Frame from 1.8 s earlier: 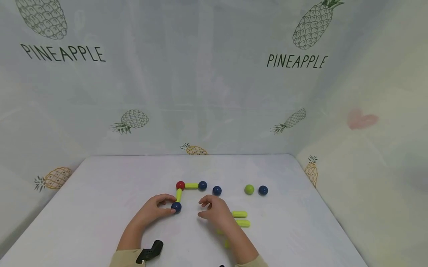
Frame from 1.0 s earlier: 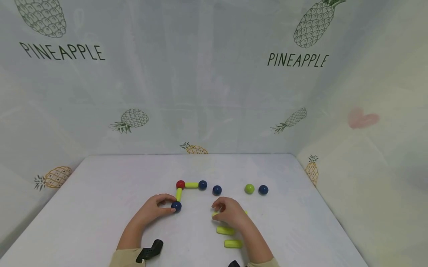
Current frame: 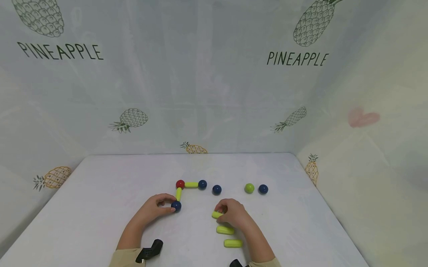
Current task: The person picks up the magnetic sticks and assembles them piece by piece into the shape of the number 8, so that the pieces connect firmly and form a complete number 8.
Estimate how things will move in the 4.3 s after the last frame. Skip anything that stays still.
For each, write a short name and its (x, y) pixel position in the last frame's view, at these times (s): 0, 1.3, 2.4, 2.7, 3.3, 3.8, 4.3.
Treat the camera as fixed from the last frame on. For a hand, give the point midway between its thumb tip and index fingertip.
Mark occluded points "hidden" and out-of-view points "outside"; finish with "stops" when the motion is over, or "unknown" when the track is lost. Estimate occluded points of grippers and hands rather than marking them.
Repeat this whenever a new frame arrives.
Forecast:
lime green magnetic stick: (219, 215) (200, 209) (191, 209) (190, 209) stops
right hand: (217, 220) (196, 214) (186, 212) (185, 213) (184, 213) (188, 215) (190, 211)

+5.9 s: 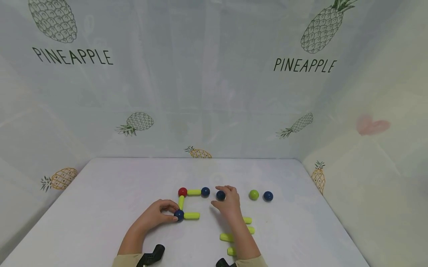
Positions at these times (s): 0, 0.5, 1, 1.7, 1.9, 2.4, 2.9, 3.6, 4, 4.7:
dark blue magnetic ball: (221, 196) (219, 196) (219, 197) (216, 197) (216, 198) (212, 202) (209, 206) (208, 209) (206, 212) (205, 214)
right hand: (214, 198) (214, 202) (215, 203) (213, 204) (213, 204) (211, 207) (206, 208) (204, 216) (203, 218) (203, 219)

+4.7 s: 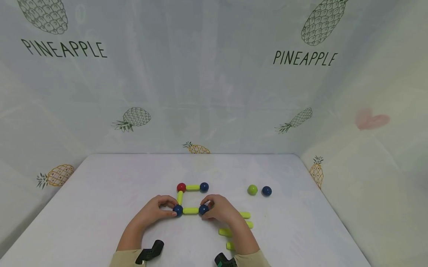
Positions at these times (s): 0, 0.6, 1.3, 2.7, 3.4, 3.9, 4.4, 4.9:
lime green magnetic stick: (227, 232) (227, 232) (227, 232) (228, 232) (223, 219) (216, 209) (210, 201) (204, 196)
right hand: (201, 215) (205, 214) (216, 221) (224, 239) (220, 225) (213, 215) (205, 206) (200, 200)

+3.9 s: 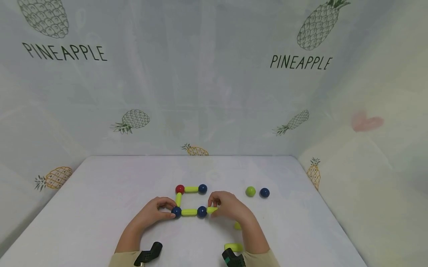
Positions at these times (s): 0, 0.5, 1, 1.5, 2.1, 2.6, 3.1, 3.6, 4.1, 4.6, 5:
lime green magnetic stick: (215, 211) (208, 202) (202, 197) (201, 194) (202, 194) (202, 196) stops
right hand: (211, 216) (203, 207) (198, 201) (199, 196) (201, 192) (201, 194) (201, 197) (202, 198) (203, 198) (203, 199) (206, 195)

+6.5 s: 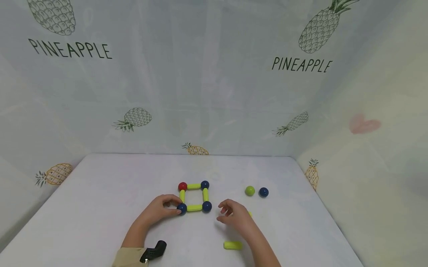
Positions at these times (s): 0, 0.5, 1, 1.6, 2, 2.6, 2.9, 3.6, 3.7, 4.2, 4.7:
lime green magnetic stick: (233, 245) (233, 245) (233, 245) (232, 244) (231, 241) (222, 228) (215, 225) (208, 221) (207, 220) (201, 222) (196, 223)
right hand: (219, 217) (223, 231) (227, 242) (230, 250) (229, 247) (219, 233) (213, 230) (204, 223) (204, 222) (199, 223) (193, 223)

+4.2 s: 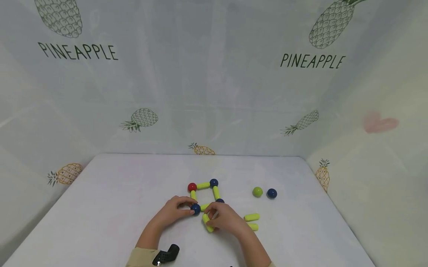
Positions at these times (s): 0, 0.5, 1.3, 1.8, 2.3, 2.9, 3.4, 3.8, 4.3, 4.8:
lime green magnetic stick: (208, 223) (203, 225) (200, 223) (199, 222) (198, 222) (198, 222) (196, 219) stops
right hand: (205, 224) (200, 225) (197, 224) (198, 223) (207, 214) (222, 202) (235, 196) (244, 194) (251, 193) (251, 194)

